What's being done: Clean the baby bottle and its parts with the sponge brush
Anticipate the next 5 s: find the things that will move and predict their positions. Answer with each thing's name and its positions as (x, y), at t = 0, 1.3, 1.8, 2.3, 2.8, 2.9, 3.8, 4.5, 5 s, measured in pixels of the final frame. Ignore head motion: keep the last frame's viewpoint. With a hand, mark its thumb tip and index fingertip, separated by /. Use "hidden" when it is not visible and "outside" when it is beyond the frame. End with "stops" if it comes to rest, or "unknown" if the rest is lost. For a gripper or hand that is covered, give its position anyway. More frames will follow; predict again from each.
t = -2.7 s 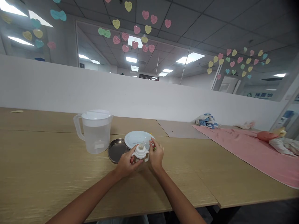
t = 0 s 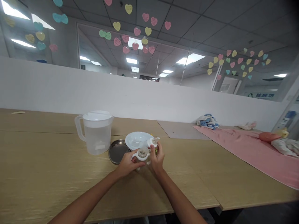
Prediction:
white screw collar ring: (152, 143) (168, 139) (159, 140) (153, 141) (150, 145) (150, 144) (152, 142) (154, 145) (150, 146)
clear silicone nipple: (153, 142) (168, 141) (159, 142) (153, 141) (153, 142) (153, 142) (153, 143) hidden hidden
right hand: (150, 147)/(151, 141) (164, 139)/(173, 140) (154, 143)/(162, 141) (149, 143)/(154, 138) (147, 145)/(149, 141) (147, 145)/(150, 140) (150, 144)/(153, 142) (154, 146)/(153, 142) (148, 145)/(150, 141)

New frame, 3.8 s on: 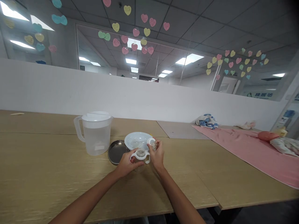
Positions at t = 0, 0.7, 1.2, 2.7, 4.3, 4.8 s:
translucent water pitcher: (97, 133) (97, 133) (97, 133) (112, 128) hidden hidden
left hand: (144, 162)/(141, 150) (144, 162)/(141, 150) (143, 161)/(138, 150) (118, 140)/(101, 129) unknown
right hand: (150, 144)/(153, 142) (153, 147)/(153, 143) (148, 145)/(150, 142) (147, 153)/(143, 150) (147, 153)/(143, 151) (147, 152)/(145, 147)

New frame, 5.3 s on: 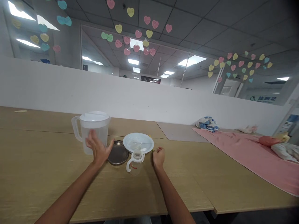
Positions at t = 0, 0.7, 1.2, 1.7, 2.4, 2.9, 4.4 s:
yellow sponge brush with green handle: hidden (156, 143) (161, 141) (156, 134) (153, 133) (149, 133) (145, 136)
thin straw with white weight: hidden hidden hidden hidden (140, 132) (141, 125) (113, 154)
left hand: (113, 140)/(94, 131) (139, 150)/(133, 151) (139, 150)/(138, 146) (138, 149)/(137, 145) (144, 132)/(138, 137) (142, 126)/(140, 131) (122, 145)/(121, 145)
right hand: (158, 151)/(158, 147) (156, 154)/(158, 147) (159, 153)/(161, 148) (158, 149)/(158, 144) (156, 146)/(154, 144) (154, 146)/(152, 145) (152, 148)/(150, 148)

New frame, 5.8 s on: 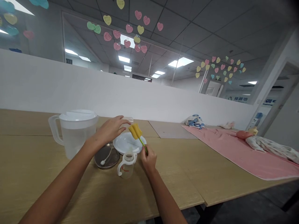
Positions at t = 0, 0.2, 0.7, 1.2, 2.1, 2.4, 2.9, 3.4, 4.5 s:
yellow sponge brush with green handle: (138, 134) (131, 140) (131, 140) (136, 138) (142, 133) (142, 133) (141, 133) (140, 133) (135, 136)
clear plastic bottle cap: (128, 123) (125, 127) (125, 133) (131, 135) (126, 123) (104, 141) (104, 145) (104, 150) (104, 150)
left hand: (125, 126)/(130, 125) (123, 129)/(129, 130) (124, 133)/(134, 128) (132, 137)/(135, 129) (131, 126)/(132, 116) (106, 140)/(114, 132) (118, 142)/(121, 138) (130, 147)/(130, 147) (127, 120)/(126, 121)

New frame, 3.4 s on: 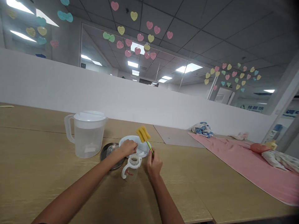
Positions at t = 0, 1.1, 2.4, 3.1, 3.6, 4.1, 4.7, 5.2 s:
white screw collar ring: hidden (134, 150) (134, 150) (134, 139) (134, 131) (125, 136) (116, 154) (116, 160)
clear silicone nipple: hidden (135, 129) (116, 160) (117, 160) (117, 160) (117, 160) hidden hidden
left hand: (135, 151)/(135, 151) (135, 124)/(133, 125) (117, 158)/(116, 155) (136, 151)/(129, 154) (135, 125)/(137, 130) (126, 137)/(125, 137) (114, 157)/(121, 145) (121, 154)/(123, 145)

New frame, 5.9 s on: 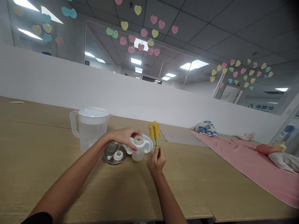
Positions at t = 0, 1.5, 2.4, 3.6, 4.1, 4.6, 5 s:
clear baby bottle with white handles: (139, 148) (124, 122) (135, 160) (134, 163) stops
yellow sponge brush with green handle: (155, 134) (146, 136) (152, 153) hidden hidden hidden hidden
clear silicone nipple: hidden hidden hidden hidden hidden (121, 136) (123, 146)
left hand: (137, 150)/(142, 140) (127, 127)/(134, 126) (136, 161)/(138, 148) (121, 147)/(120, 153) (120, 146)/(120, 150) (120, 140)/(121, 140) (128, 146)/(127, 146)
right hand: (156, 149)/(154, 147) (155, 147)/(154, 148) (155, 155)/(154, 153) (148, 153)/(144, 152) stops

